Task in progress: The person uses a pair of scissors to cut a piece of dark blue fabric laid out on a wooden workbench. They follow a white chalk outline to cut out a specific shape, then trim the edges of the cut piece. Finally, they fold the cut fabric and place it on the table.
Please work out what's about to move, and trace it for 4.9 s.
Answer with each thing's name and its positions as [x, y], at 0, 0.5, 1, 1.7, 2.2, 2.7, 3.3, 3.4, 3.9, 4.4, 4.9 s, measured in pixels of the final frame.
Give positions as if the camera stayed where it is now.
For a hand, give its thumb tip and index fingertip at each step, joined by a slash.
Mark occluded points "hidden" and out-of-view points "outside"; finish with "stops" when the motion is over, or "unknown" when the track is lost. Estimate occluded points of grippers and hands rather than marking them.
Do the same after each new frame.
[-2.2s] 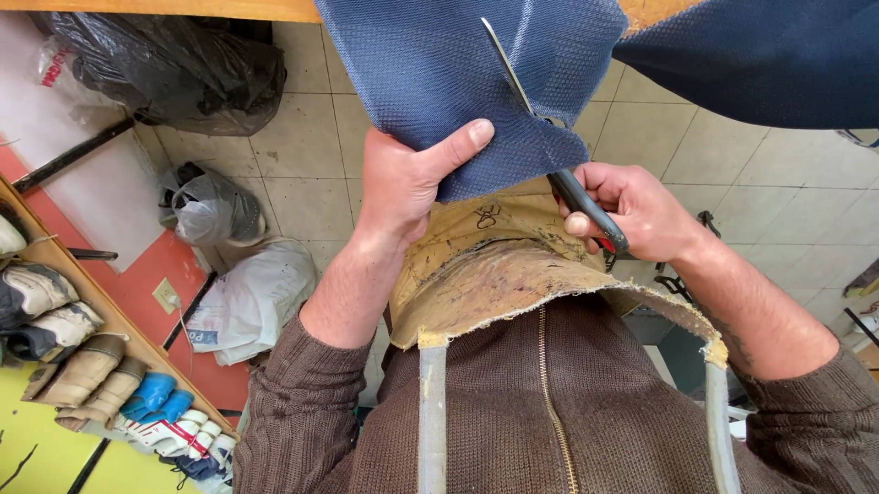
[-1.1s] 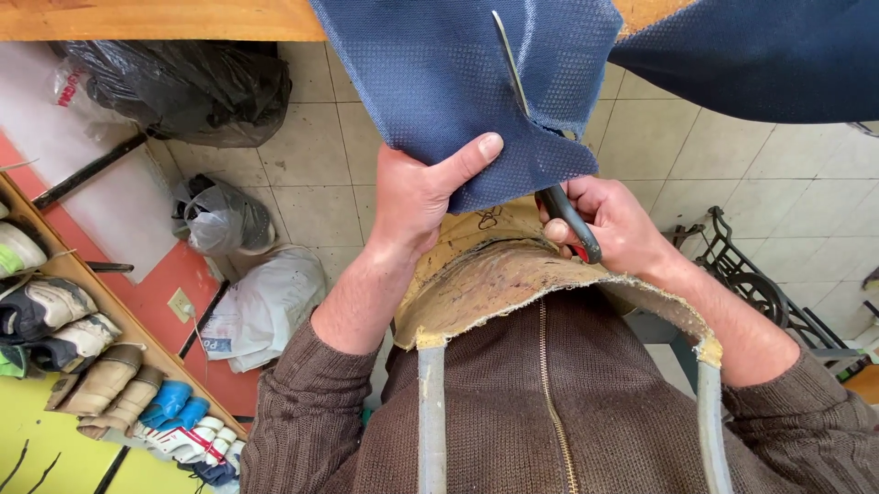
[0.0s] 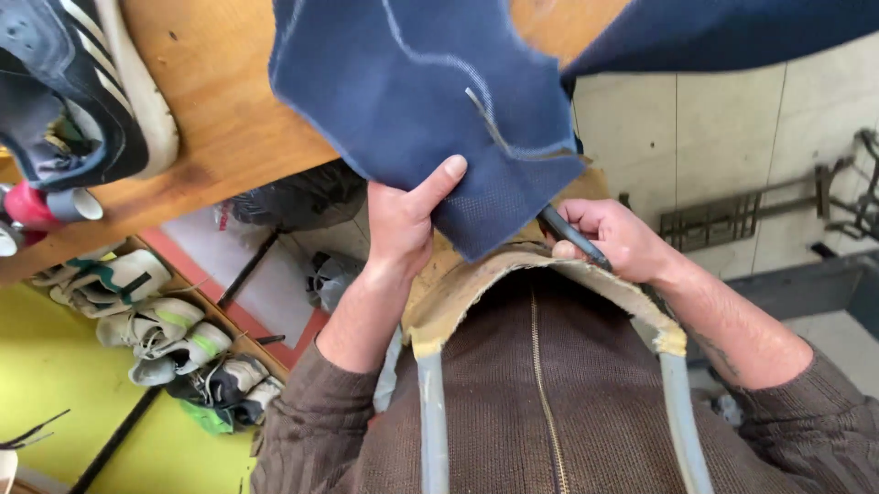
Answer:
black and red handled scissors: [538, 203] [526, 222] [512, 222] [504, 215] [499, 213] [498, 209] [497, 207] [496, 205] [495, 193] [491, 177] [488, 172]
dark blue chalk-outlined fabric piece: [412, 123] [409, 139] [398, 129] [399, 125] [403, 125] [403, 126] [400, 131] [401, 132] [392, 131] stops
dark blue fabric offcut with thin tail: [494, 55] [500, 93] [510, 100] [513, 97] [512, 96] [513, 97] [508, 94] [508, 95] [504, 95] [505, 98] [500, 91]
left hand: [464, 160]/[427, 131] [456, 178]/[437, 141] [449, 168]/[433, 138] [447, 168]/[435, 138] [452, 169]/[440, 142] [453, 170]/[440, 145] [448, 179]/[436, 147] [448, 179]/[437, 149] [438, 173]/[427, 144] stops
right hand: [547, 248]/[556, 242] [525, 272]/[525, 261] [501, 273]/[501, 262] [486, 266]/[487, 258] [479, 263]/[486, 260] [479, 260]/[483, 259] [480, 262]/[485, 268] [477, 258]/[481, 264] [482, 260]/[480, 251] [476, 254]/[477, 251] [477, 249]/[480, 252]

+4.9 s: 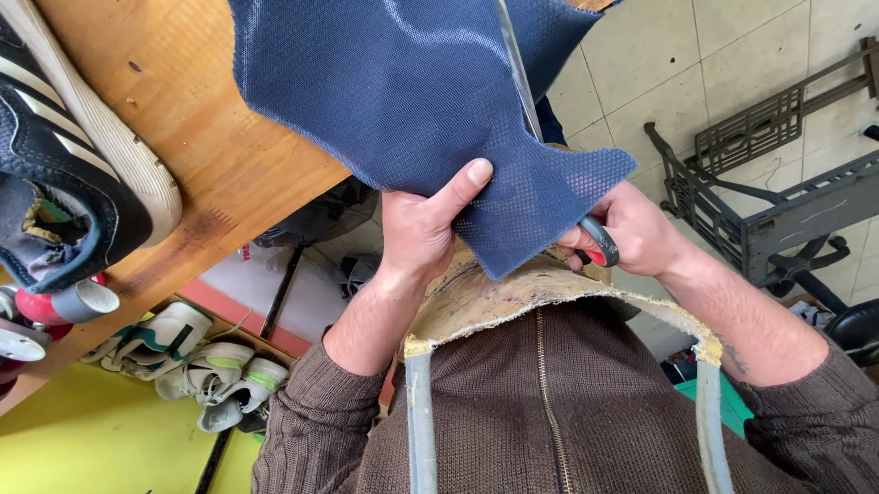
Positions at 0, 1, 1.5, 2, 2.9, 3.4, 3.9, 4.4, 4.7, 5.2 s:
black and red handled scissors: [540, 139] [555, 139] [544, 131] [552, 125] [568, 100] [595, 85] [580, 76] [595, 70] [597, 77] [564, 94]
dark blue chalk-outlined fabric piece: [412, 117] [419, 141] [411, 141] [410, 138] [395, 137] [389, 140] [379, 145] [386, 141] stops
dark blue fabric offcut with thin tail: [549, 30] [523, 33] [511, 32] [507, 29] [478, 9] [460, 6] [448, 15] [456, 11] [459, 5] [454, 16]
left hand: [485, 153]/[464, 129] [465, 168]/[441, 131] [462, 171]/[443, 136] [454, 173]/[435, 136] [446, 185]/[433, 132] [442, 189]/[433, 142] [444, 199]/[439, 158] [451, 198]/[448, 160] [458, 198]/[454, 161] [458, 205]/[453, 164]
right hand: [547, 234]/[549, 237] [576, 214]/[597, 211] [569, 205]/[583, 195] [583, 202]/[594, 194] [620, 169]/[627, 159] [665, 147]/[685, 133] [662, 126]/[682, 107] [689, 121]/[704, 100] [686, 126]/[700, 109] [645, 143]/[666, 128]

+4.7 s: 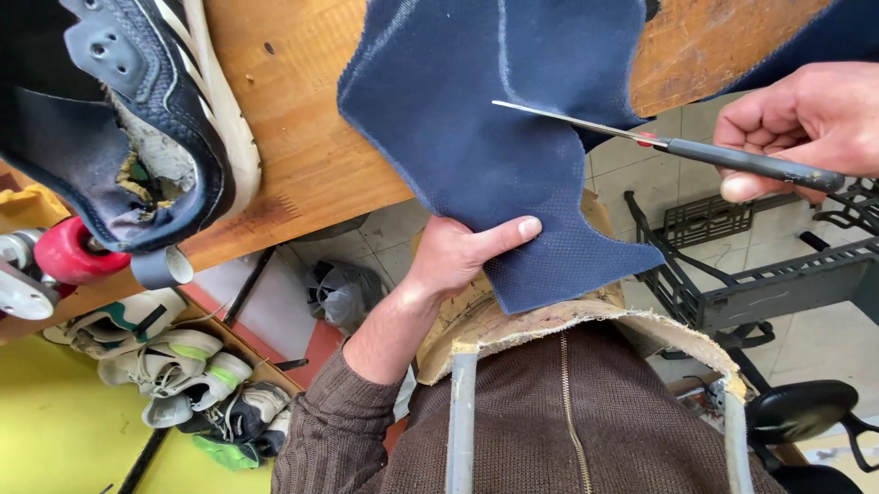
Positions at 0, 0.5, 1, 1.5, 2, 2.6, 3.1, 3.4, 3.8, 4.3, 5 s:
black and red handled scissors: [654, 143] [625, 151] [622, 155] [627, 150] [600, 173] [587, 181] [583, 192] [577, 202] [576, 214] [572, 221] [565, 225]
dark blue chalk-outlined fabric piece: [474, 158] [470, 159] [474, 162] [465, 141] [459, 148] [458, 153] [464, 153] [471, 154] [474, 157] [480, 160] [485, 169]
dark blue fabric offcut with thin tail: [574, 55] [564, 63] [564, 68] [583, 48] [562, 69] [563, 82] [571, 84] [580, 87] [586, 91] [587, 93] [590, 101]
left hand: [530, 224]/[522, 190] [528, 230]/[519, 191] [529, 236]/[521, 197] [437, 231]/[461, 197] [482, 186]/[461, 152] [482, 194]/[463, 157] [489, 196]/[471, 162] [497, 198]/[475, 160] [501, 200]/[480, 161] [502, 207]/[485, 173] [510, 215]/[497, 184]
right hand: [728, 202]/[741, 189] [692, 208]/[711, 199] [687, 212]/[703, 205] [694, 198]/[716, 192] [658, 218]/[686, 209] [640, 232]/[661, 223] [630, 247]/[657, 237] [616, 255]/[640, 253] [606, 265]/[622, 268] [597, 273]/[608, 278] [584, 279]/[585, 278]

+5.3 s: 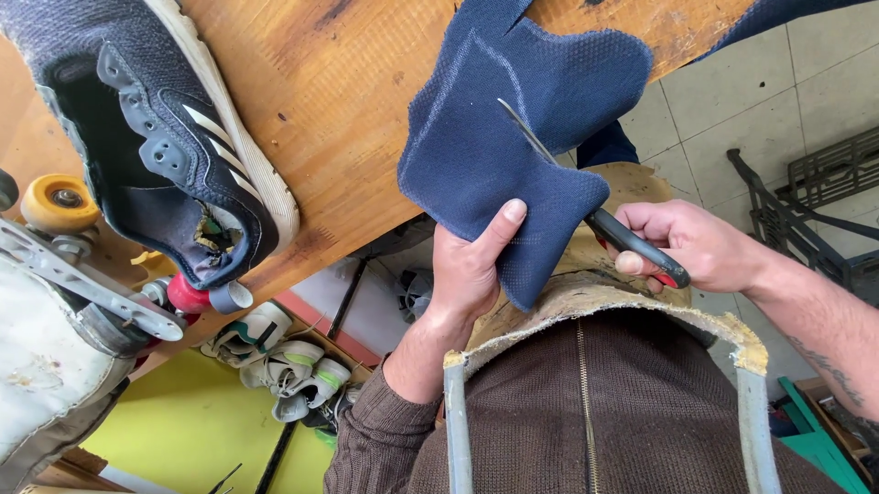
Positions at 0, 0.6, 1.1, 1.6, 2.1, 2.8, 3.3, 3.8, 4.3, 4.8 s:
black and red handled scissors: [591, 206] [591, 206] [586, 201] [586, 195] [586, 191] [584, 187] [593, 176] [600, 167] [592, 152] [596, 137]
dark blue chalk-outlined fabric piece: [488, 167] [498, 172] [501, 172] [505, 172] [513, 176] [508, 175] [510, 172] [506, 171] stops
dark blue fabric offcut with thin tail: [580, 80] [584, 78] [583, 70] [586, 70] [593, 71] [588, 72] [599, 84] [608, 78] [608, 55] [608, 45]
left hand: [515, 206]/[506, 177] [530, 213]/[520, 186] [537, 211]/[531, 197] [540, 212]/[535, 208] [553, 217]/[552, 216] [549, 219]/[549, 221] [544, 218]/[546, 225] [544, 213]/[542, 228] [541, 211]/[539, 213] [535, 223]/[531, 208]
right hand: [615, 263]/[621, 259] [605, 261]/[613, 259] [599, 261]/[605, 259] [597, 257]/[611, 255] [594, 254]/[578, 244] [591, 251]/[583, 240] [600, 242]/[602, 233] [613, 235]/[610, 224] [608, 225]/[613, 223] [625, 211]/[625, 202]

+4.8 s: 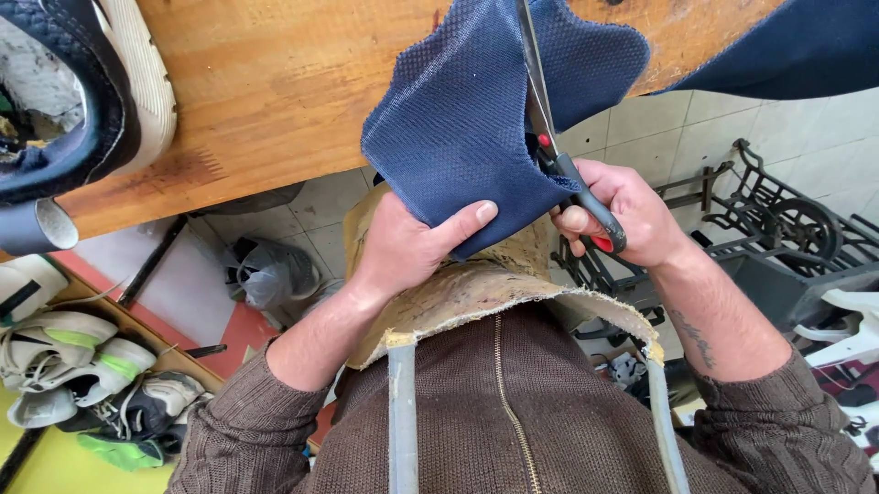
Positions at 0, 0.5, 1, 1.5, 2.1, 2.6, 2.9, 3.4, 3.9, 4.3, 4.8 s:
black and red handled scissors: [547, 141] [553, 135] [556, 116] [562, 114] [559, 98] [566, 81] [641, 4] outside outside outside outside
dark blue chalk-outlined fabric piece: [456, 144] [450, 136] [444, 136] [439, 136] [438, 139] [394, 117] [327, 151] [451, 183] outside outside outside
dark blue fabric offcut with thin tail: [584, 58] [576, 41] [572, 18] [567, 1] outside outside stops
left hand: [481, 210]/[475, 194] [478, 206]/[471, 188] [475, 204]/[469, 188] [467, 199]/[464, 183] [466, 202]/[462, 177] [419, 214]/[416, 191] [348, 238]/[342, 200] [479, 239]/[456, 183] outside outside outside
right hand: [561, 216]/[554, 208] [566, 207]/[562, 201] [579, 194]/[571, 188] [587, 188]/[585, 183] [585, 176]/[591, 173] [575, 170]/[575, 170] [585, 144]/[603, 132] [677, 164]/[752, 25] outside outside outside

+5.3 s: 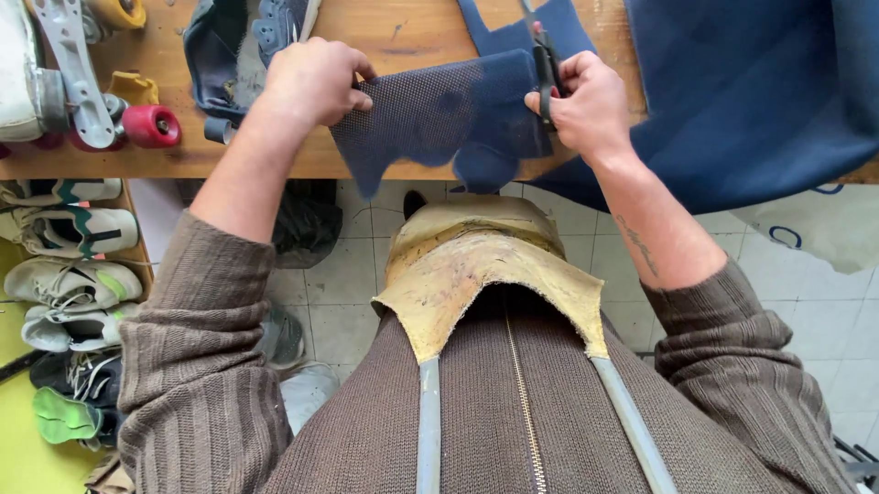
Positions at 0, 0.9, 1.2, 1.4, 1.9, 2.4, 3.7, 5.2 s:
black and red handled scissors: [538, 38] [550, 63] [566, 67] [587, 126] [559, 252] [562, 236] [537, 208] [539, 204]
dark blue chalk-outlined fabric piece: [442, 117] [419, 123] [433, 126] stops
left hand: [372, 104]/[372, 77] [495, 174]/[511, 174] [497, 164]/[506, 169] [500, 164]/[504, 169] [504, 166]/[501, 169] [507, 159]/[506, 165] [517, 159]/[512, 162] [518, 158]/[516, 159]
right hand: [525, 99]/[554, 85] [516, 121]/[536, 109] [532, 124]/[552, 112] [556, 180]/[573, 185] [556, 296]/[561, 299] [553, 286]/[561, 284] [526, 244]/[533, 258] [530, 242]/[533, 249]

